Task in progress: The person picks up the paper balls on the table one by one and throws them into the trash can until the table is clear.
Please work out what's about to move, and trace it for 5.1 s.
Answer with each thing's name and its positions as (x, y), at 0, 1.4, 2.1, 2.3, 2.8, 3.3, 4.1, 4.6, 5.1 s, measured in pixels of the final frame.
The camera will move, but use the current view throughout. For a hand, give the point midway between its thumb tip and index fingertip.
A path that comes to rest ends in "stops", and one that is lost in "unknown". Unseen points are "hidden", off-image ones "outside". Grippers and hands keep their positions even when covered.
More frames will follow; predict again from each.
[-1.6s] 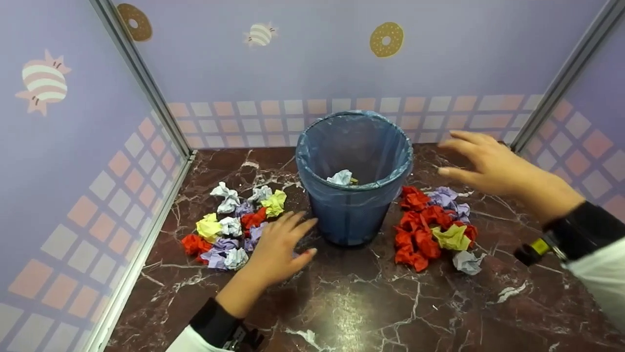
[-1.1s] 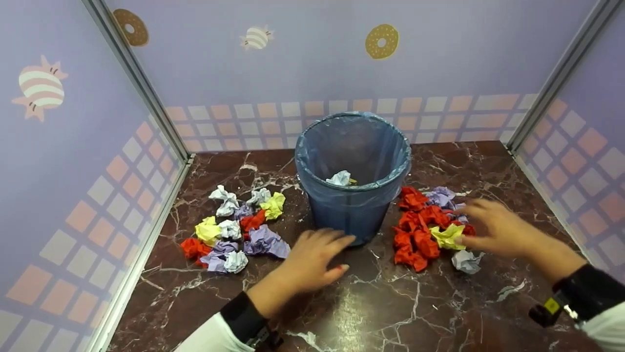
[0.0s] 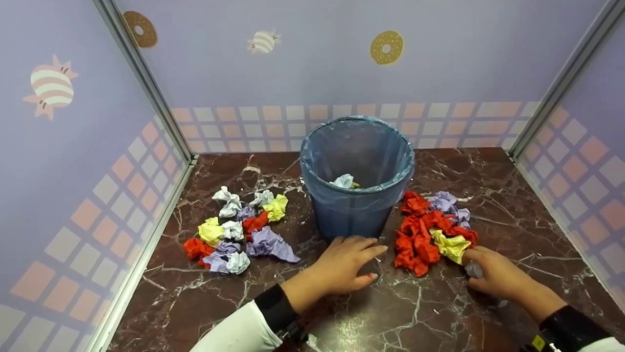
pale blue-white paper ball: (474, 270) (420, 120) (357, 144) (355, 146) (358, 188) (361, 227) stops
left hand: (379, 257) (272, 220) (252, 217) (252, 216) (268, 208) (323, 239) (376, 269) stops
right hand: (463, 269) (407, 126) (349, 146) (341, 147) (351, 137) (415, 132) (445, 200) (446, 208) (453, 209)

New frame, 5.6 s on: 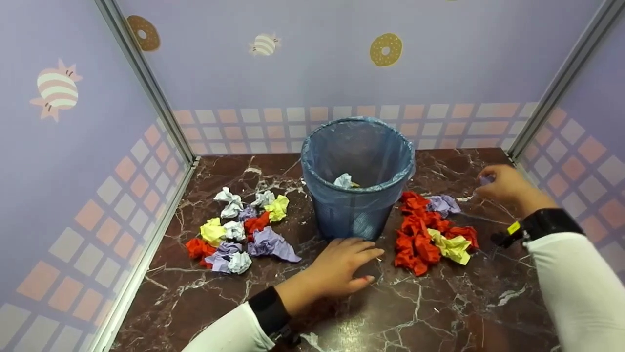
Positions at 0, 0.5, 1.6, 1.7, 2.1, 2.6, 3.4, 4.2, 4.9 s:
small purple paper ball: (485, 180) (493, 133) (367, 136) (360, 140) (359, 145) hidden hidden hidden hidden
left hand: (375, 261) (332, 243) (250, 219) (248, 219) (244, 221) (248, 217) (298, 224) (326, 248) (322, 248)
right hand: (471, 185) (474, 138) (360, 139) (354, 144) (353, 149) (349, 144) (408, 131) (428, 193) (431, 201)

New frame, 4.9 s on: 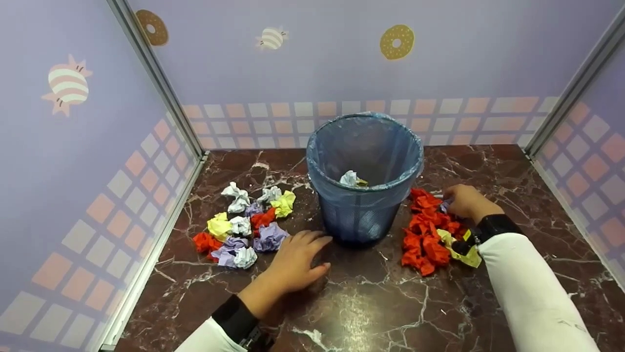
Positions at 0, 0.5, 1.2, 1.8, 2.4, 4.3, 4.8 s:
purple paper ball: (445, 205) (451, 205) (479, 157) (444, 106) (346, 126) hidden hidden
red paper ball: (474, 237) (474, 237) (474, 237) (474, 237) (474, 237) (474, 237) (465, 225)
left hand: (327, 246) (324, 241) (294, 227) (253, 215) (236, 218) (329, 249) (329, 249)
right hand: (441, 199) (447, 200) (468, 163) (434, 113) (348, 129) (445, 191) (450, 225)

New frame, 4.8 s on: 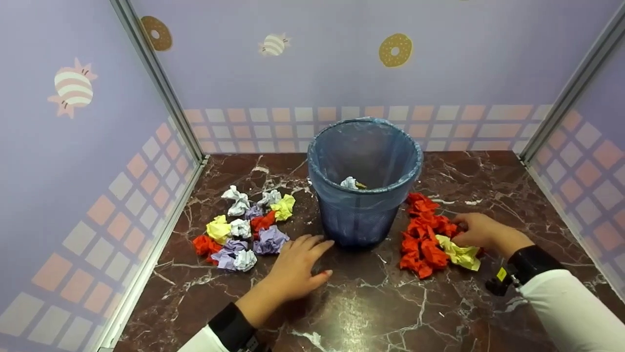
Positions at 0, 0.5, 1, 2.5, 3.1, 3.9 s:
red paper ball: (462, 228) (461, 231) (465, 228) (462, 125) (397, 121) (370, 135)
left hand: (329, 252) (331, 252) (330, 251) (265, 220) (239, 222) (237, 222)
right hand: (447, 229) (455, 235) (463, 231) (457, 133) (395, 129) (363, 138)

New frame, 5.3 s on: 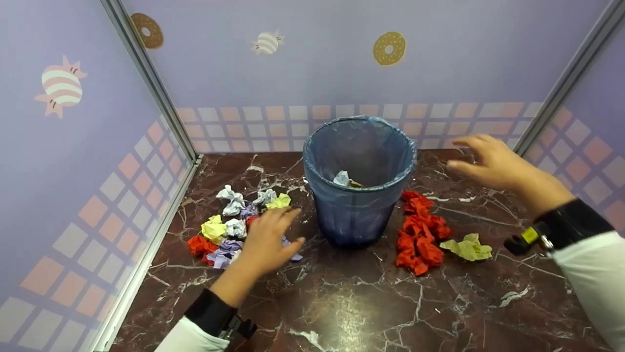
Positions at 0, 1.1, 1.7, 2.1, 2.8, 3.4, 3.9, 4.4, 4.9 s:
yellow paper ball: (468, 248) (455, 247) (458, 245) (459, 242) (465, 239) (466, 228) (461, 159) (407, 115) (356, 113)
left hand: (298, 220) (308, 240) (301, 239) (300, 238) (298, 234) (289, 229) (267, 224) (245, 224) (237, 226)
right hand: (445, 150) (450, 244) (454, 240) (455, 239) (458, 235) (459, 229) (448, 163) (400, 121) (358, 119)

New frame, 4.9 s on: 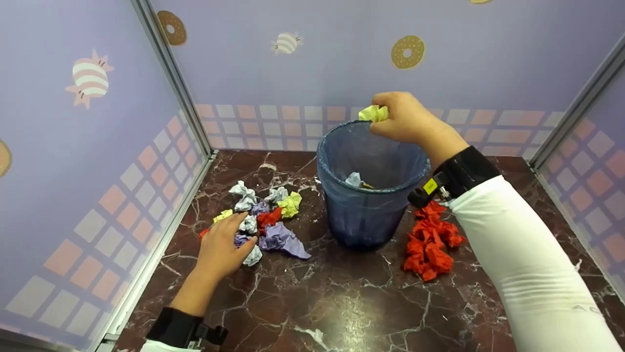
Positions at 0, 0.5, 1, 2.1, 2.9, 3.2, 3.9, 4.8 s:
yellow paper ball: (373, 113) (364, 132) hidden hidden hidden hidden hidden hidden
red paper ball: (430, 210) (430, 210) (430, 210) (420, 202) (427, 200) (434, 200) (467, 132) (393, 112)
left hand: (248, 221) (249, 222) (259, 225) (318, 250) (315, 249) (311, 246) (284, 232) (243, 228)
right hand: (373, 121) (357, 122) (372, 119) (413, 194) (420, 207) (428, 201) (455, 141) (392, 111)

